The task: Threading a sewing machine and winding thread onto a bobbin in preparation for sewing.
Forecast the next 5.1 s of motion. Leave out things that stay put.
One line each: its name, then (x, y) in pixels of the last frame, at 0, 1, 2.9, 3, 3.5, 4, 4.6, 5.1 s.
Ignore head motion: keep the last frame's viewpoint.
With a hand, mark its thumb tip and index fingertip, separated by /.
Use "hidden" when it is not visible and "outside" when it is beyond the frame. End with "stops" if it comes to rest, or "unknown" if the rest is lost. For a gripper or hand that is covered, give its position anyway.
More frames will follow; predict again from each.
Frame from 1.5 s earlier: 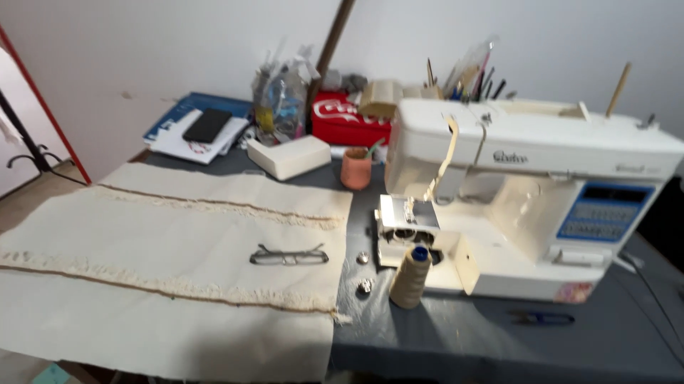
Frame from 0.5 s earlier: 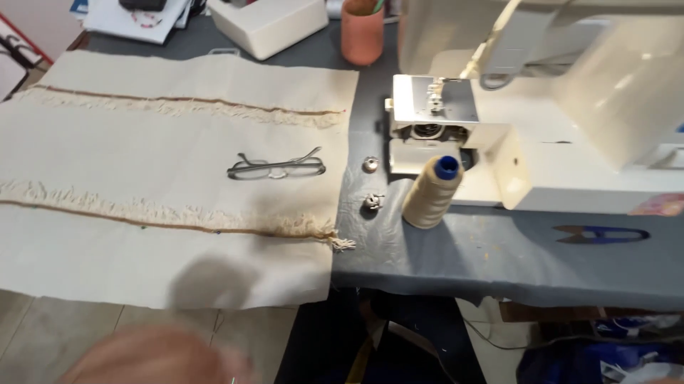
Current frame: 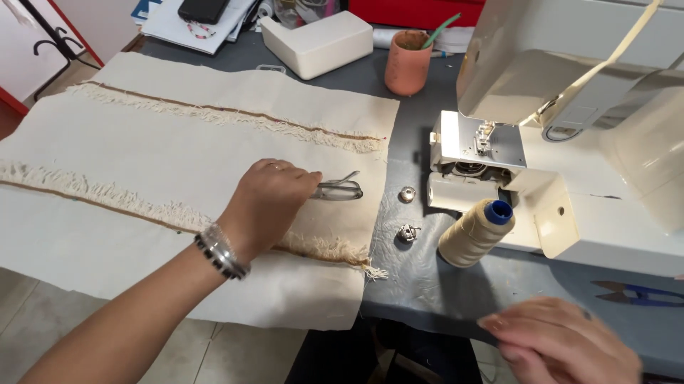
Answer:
dark-framed eyeglasses: (324, 189) (419, 354) hidden hidden hidden hidden hidden hidden
beige thread cone with blue core: (474, 234) (474, 234) (474, 234) (474, 234) (488, 287) (608, 234) (540, 251) (493, 261)
left hand: (291, 187)/(312, 185) (369, 380)/(392, 358) (456, 287)/(460, 216) (462, 283)/(471, 205) (505, 340)/(504, 269) (498, 283)/(514, 288) (522, 318)/(528, 209) (502, 315)/(497, 230)
right hand: (504, 348)/(493, 328) (444, 342)/(441, 338) (605, 273)/(612, 232) (506, 261)/(527, 199) (494, 321)/(519, 253) outside/(650, 182) (564, 278)/(614, 210) (673, 292)/(655, 293)

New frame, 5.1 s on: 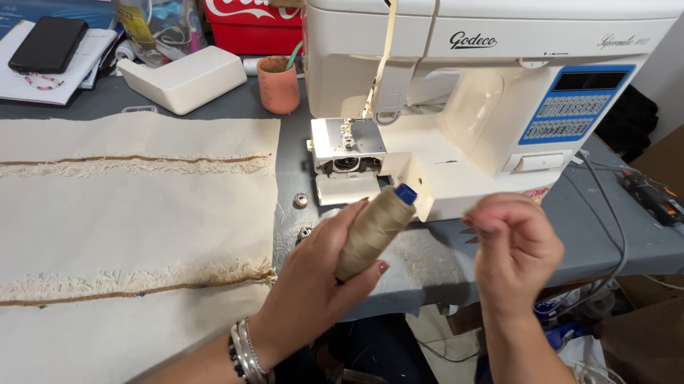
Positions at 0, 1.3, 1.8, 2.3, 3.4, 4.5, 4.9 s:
beige thread cone with blue core: (375, 231) (361, 256) (335, 238) (330, 229) outside hidden hidden
left hand: (382, 269)/(365, 203) (359, 284)/(354, 223) (344, 266)/(328, 208) (350, 264)/(332, 198) outside outside outside
right hand: (483, 213)/(476, 219) (401, 258)/(415, 245) (456, 302)/(458, 314) (406, 312)/(376, 257) outside outside outside

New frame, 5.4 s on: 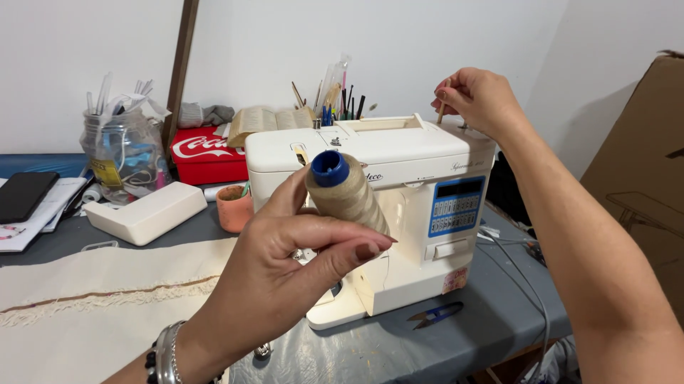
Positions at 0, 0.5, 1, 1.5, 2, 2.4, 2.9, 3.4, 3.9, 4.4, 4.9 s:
beige thread cone with blue core: (346, 196) (362, 189) (474, 24) (448, 81) (438, 78) stops
left hand: (373, 246)/(387, 237) (381, 244)/(393, 236) (357, 122)/(365, 129) (325, 97)/(335, 110) (345, 112)/(352, 120) (344, 131)/(348, 140) (370, 84)/(364, 88) (277, 100)/(278, 87) (273, 97)/(278, 108) (226, 123)/(235, 131) (288, 111)/(298, 116)
right hand: (442, 93)/(440, 100) (401, 162)/(380, 99) (454, 26)/(467, 10) (433, 90)/(453, 68) (411, 97)/(409, 90) (409, 83)/(419, 87) (357, 67)/(365, 78) (299, 74)/(296, 81) (282, 102)/(285, 99) (323, 112)/(317, 106) (309, 126)/(289, 122)

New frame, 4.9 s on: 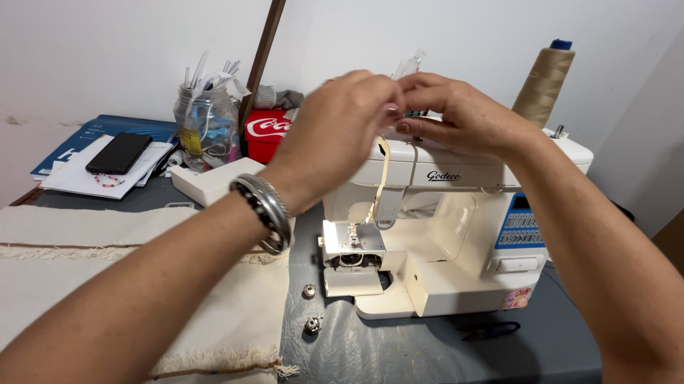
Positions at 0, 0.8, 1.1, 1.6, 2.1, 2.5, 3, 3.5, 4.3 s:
left hand: (390, 106)/(398, 112) (355, 110)/(365, 117) (409, 105)/(414, 113) (423, 80)/(410, 125) (392, 101)/(419, 74) (391, 123)/(402, 120) (387, 118)/(393, 116) (389, 124)/(400, 121) (407, 135)/(417, 130)
right hand: (402, 124)/(383, 117) (446, 131)/(408, 138) (442, 125)/(407, 135) (475, 87)/(423, 113) (408, 129)/(410, 126) (425, 132)/(427, 131) (452, 83)/(401, 128) (475, 89)/(408, 137) (430, 148)/(431, 147)

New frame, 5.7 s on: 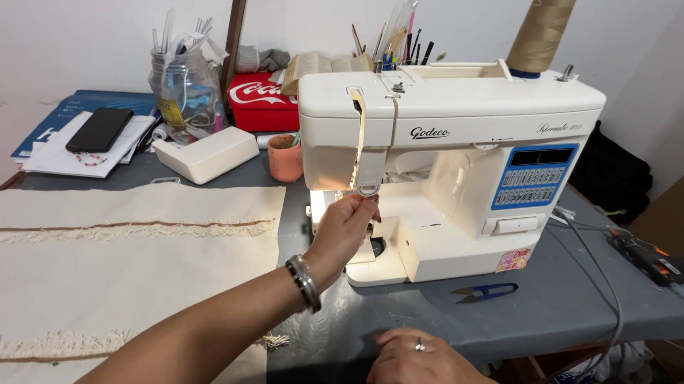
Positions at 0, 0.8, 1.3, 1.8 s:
left hand: (374, 199)/(377, 222) (341, 134)/(331, 145) (342, 61)/(348, 79) (350, 62)/(335, 70)
right hand: (388, 370)/(372, 369) (629, 83)/(554, 85) (592, 110)/(566, 100) (592, 117)/(558, 99)

